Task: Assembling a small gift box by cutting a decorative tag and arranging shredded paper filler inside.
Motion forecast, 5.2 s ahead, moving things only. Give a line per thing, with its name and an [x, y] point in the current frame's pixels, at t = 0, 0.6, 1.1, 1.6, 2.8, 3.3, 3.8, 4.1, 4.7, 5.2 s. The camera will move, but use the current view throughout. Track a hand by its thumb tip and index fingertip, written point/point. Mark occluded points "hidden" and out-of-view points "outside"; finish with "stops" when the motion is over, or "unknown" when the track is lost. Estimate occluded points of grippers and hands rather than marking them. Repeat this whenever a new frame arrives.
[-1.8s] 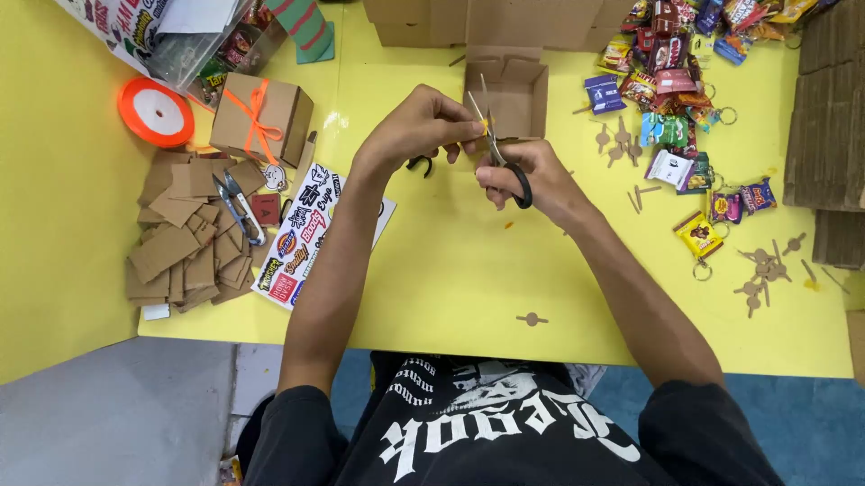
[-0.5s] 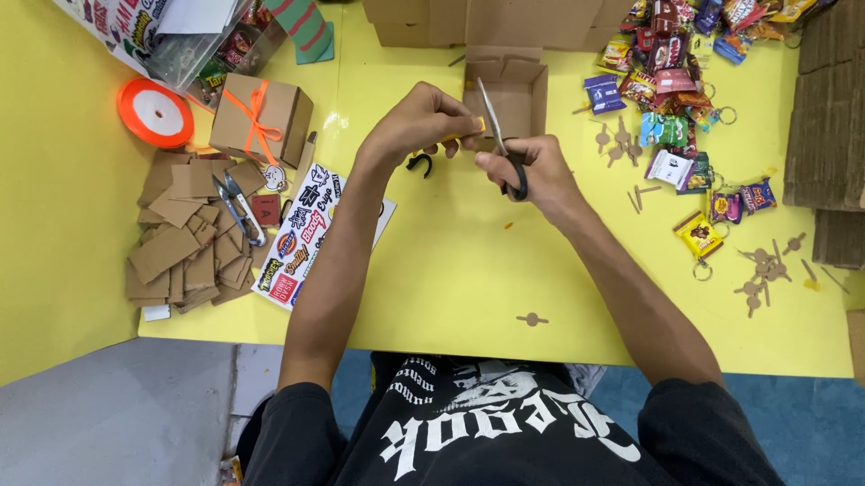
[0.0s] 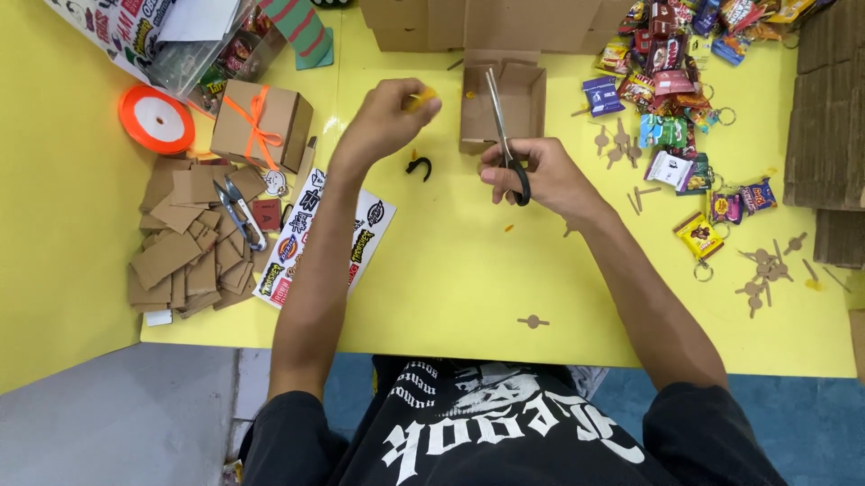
black-handled scissors: [507, 146] [513, 144] [525, 136] [520, 130] [515, 144] [513, 141] [505, 148] [502, 154] [507, 148] [525, 137]
yellow folded paper strip: [423, 97] [420, 135] [460, 137] [422, 168] [500, 114] [497, 116] [490, 121] [487, 125] [492, 131] [491, 112]
curved black plastic piece: [420, 165] [436, 169] [431, 179] [427, 188] [409, 191] stops
left hand: [438, 99]/[434, 112] [417, 157]/[406, 148] [457, 157]/[451, 168] [421, 201]/[418, 190] [491, 114]/[506, 125] [483, 116]/[494, 129] [476, 117]/[483, 133] [474, 122]/[476, 142] [478, 129]/[484, 139] [480, 115]/[494, 119]
right hand: [479, 173]/[484, 167] [492, 172]/[493, 161] [500, 162]/[500, 151] [498, 160]/[497, 149] [497, 180]/[496, 170] [493, 166]/[500, 172] [485, 173]/[497, 185] [485, 179]/[497, 188] [477, 170]/[485, 175] [496, 158]/[501, 156]

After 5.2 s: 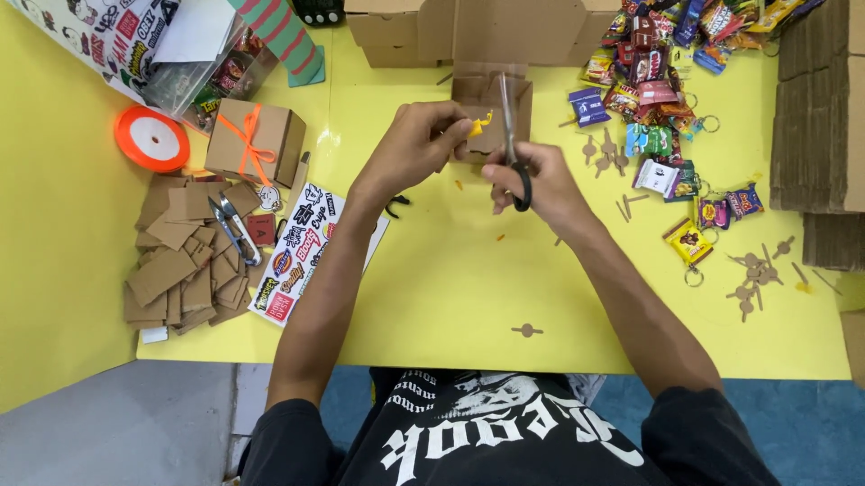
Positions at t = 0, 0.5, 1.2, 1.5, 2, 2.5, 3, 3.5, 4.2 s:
black-handled scissors: [511, 150] [525, 125] [471, 185] [477, 166] [486, 161] [482, 175] [489, 167] stops
yellow folded paper strip: [477, 127] [481, 152] [436, 222] [431, 183] [434, 155] [456, 124] [475, 139] stops
left hand: [466, 130]/[480, 133] [473, 152]/[482, 164] [434, 217]/[414, 231] [428, 178]/[423, 199] [428, 152]/[435, 168] [449, 122]/[454, 139] [466, 133]/[473, 148] [466, 133]/[476, 147] [461, 133]/[478, 137]
right hand: [483, 171]/[489, 169] [488, 145]/[499, 131] [453, 221]/[456, 206] [465, 201]/[473, 187] [477, 191]/[474, 176] [461, 208]/[464, 197] [467, 199]/[476, 198] stops

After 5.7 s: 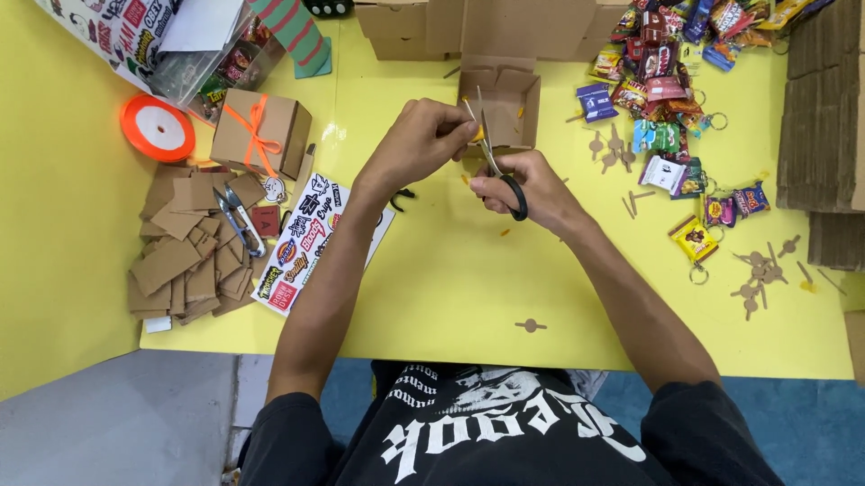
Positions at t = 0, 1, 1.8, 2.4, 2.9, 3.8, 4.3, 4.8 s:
yellow folded paper strip: [477, 134] [479, 134] [479, 129] [473, 133] [474, 133] [478, 132] [466, 109] [469, 114]
left hand: [469, 130]/[470, 150] [471, 130]/[476, 147] [471, 127]/[474, 145] [462, 132]/[470, 146] [467, 131]/[475, 143] [471, 128]/[481, 137] [460, 106]/[469, 121] [465, 106]/[464, 131]
right hand: [470, 184]/[482, 192] [472, 188]/[480, 193] [473, 179]/[484, 193] [466, 191]/[479, 198] [463, 193]/[469, 192] [471, 166]/[488, 188] [471, 191]/[475, 167] [484, 181]/[466, 180]

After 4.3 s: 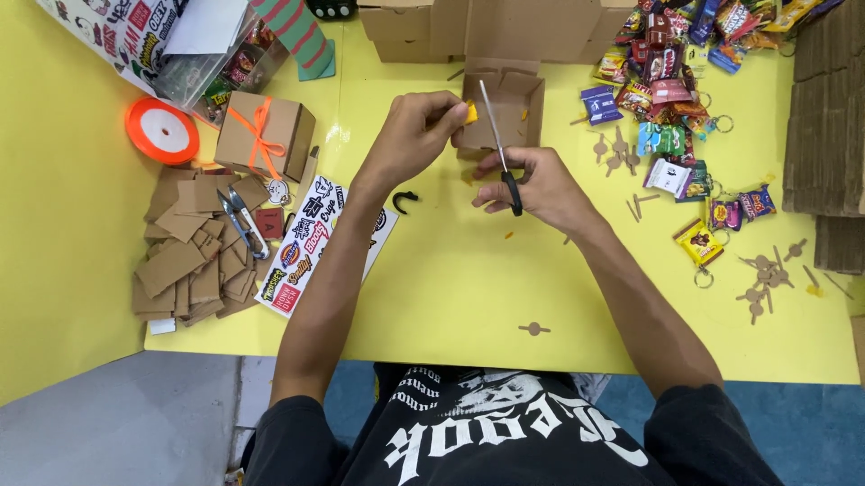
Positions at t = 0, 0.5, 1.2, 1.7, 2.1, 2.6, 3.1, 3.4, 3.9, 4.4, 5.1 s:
yellow folded paper strip: [470, 113] [474, 118] [486, 132] [487, 131] [485, 132] [489, 142] [473, 110] [483, 132] [488, 137] [489, 136] [484, 141]
left hand: [464, 110]/[473, 125] [470, 111]/[468, 135] [480, 129]/[490, 138] [479, 126]/[489, 133] [476, 127]/[489, 131] [481, 137]/[491, 143] [470, 113]/[473, 110] [478, 129]/[489, 134] [484, 136]/[492, 139] stops
right hand: [475, 195]/[480, 170] [489, 186]/[470, 184] [477, 180]/[486, 193] [477, 183]/[488, 193] [478, 188]/[488, 195] [474, 176]/[495, 190] [478, 179]/[489, 188] [473, 195]/[481, 193] [473, 202]/[480, 194] [476, 189]/[489, 195] [474, 191]/[492, 203]

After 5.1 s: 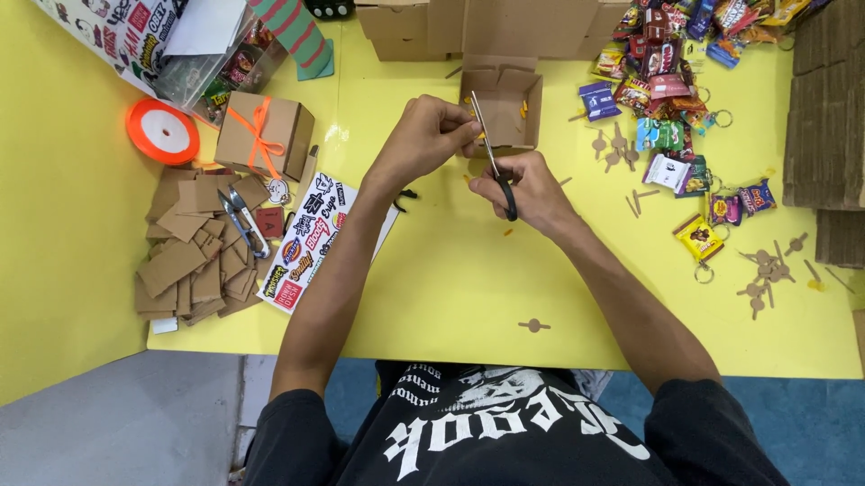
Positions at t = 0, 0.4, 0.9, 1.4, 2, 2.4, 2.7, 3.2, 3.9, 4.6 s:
black-handled scissors: [492, 159] [498, 154] [496, 155] [495, 159] [497, 158] [497, 155] [496, 156] [494, 158] [414, 161] [383, 132]
yellow folded paper strip: [481, 136] [479, 122] [483, 130] [486, 132] [486, 132] [486, 129] [484, 129] [478, 130] [360, 150] [368, 160]
left hand: [476, 131]/[486, 136] [475, 121]/[484, 125] [480, 125]/[486, 130] [481, 125]/[489, 129] [475, 131]/[487, 135] [477, 128]/[488, 135] [477, 128]/[488, 135] [470, 132]/[481, 135] [371, 126]/[371, 124] [476, 92]/[444, 87]
right hand: [472, 186]/[490, 198] [476, 181]/[493, 189] [474, 186]/[483, 186] [472, 194]/[485, 193] [474, 187]/[487, 192] [476, 181]/[489, 191] [474, 184]/[492, 193] [469, 186]/[492, 195] [404, 201]/[416, 188] [545, 95]/[570, 84]

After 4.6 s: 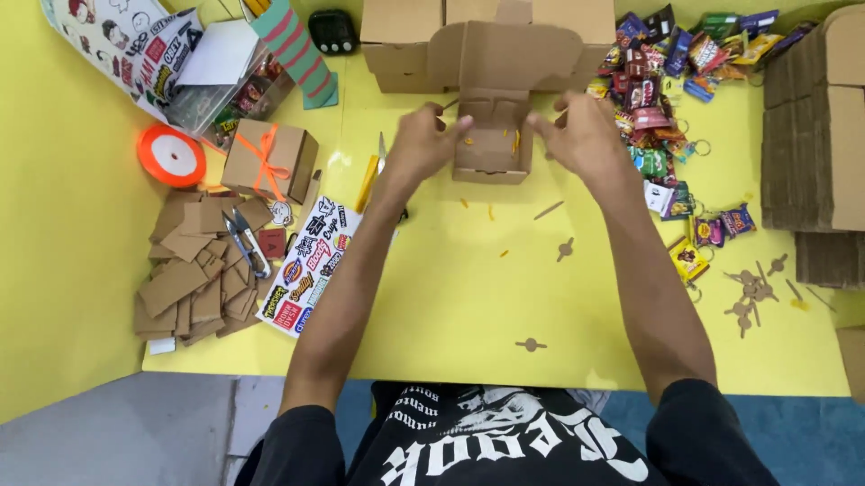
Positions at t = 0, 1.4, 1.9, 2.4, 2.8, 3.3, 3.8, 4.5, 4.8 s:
small open cardboard box: [492, 138] [502, 139] [505, 145] [501, 114] [496, 149] [494, 148] [491, 173] [493, 147] [494, 150]
left hand: [471, 122]/[440, 117] [471, 156]/[465, 112] [461, 155]/[472, 118] [476, 124]/[462, 83] [472, 155]/[457, 141] [470, 149]/[449, 138] [463, 106]/[436, 137] [465, 136]/[445, 118] [465, 146]/[454, 116]
right hand: [534, 124]/[557, 115] [536, 148]/[542, 122] [547, 172]/[545, 169] [533, 117]/[544, 78] [538, 146]/[531, 115] [530, 138]/[538, 122] [531, 169]/[541, 148] [523, 139]/[533, 99] [521, 123]/[540, 94]

